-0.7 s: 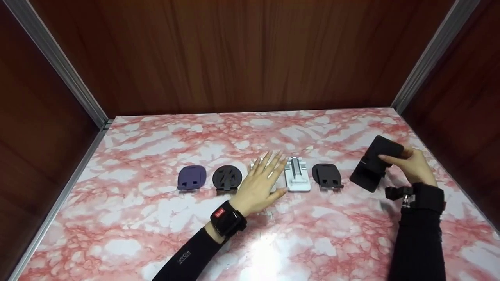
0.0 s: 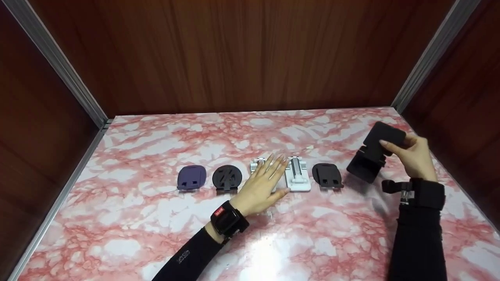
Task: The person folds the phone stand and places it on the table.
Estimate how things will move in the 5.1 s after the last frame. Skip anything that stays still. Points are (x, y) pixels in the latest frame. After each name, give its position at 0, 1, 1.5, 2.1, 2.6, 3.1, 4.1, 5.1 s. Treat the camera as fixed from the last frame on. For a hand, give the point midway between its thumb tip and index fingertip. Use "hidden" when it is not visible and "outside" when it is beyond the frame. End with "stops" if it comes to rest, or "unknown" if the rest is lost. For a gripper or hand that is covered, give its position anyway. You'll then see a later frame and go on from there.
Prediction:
black rectangular folding phone stand: (375, 152) (306, 161) (301, 162) (300, 165) (293, 164) (286, 162) (278, 151) (279, 150)
left hand: (291, 171) (290, 168) (290, 172) (290, 172) (283, 166) (280, 156) (274, 154) (274, 157)
right hand: (385, 138) (313, 141) (309, 142) (309, 140) (303, 144) (291, 155) (295, 146) (293, 152)

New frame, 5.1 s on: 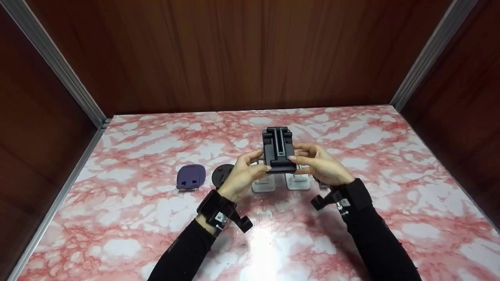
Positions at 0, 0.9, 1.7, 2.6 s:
black rectangular folding phone stand: (279, 149) (291, 143) (345, 150) (360, 171)
left hand: (273, 156) (276, 151) (239, 158) (207, 155)
right hand: (292, 151) (305, 144) (359, 151) (375, 167)

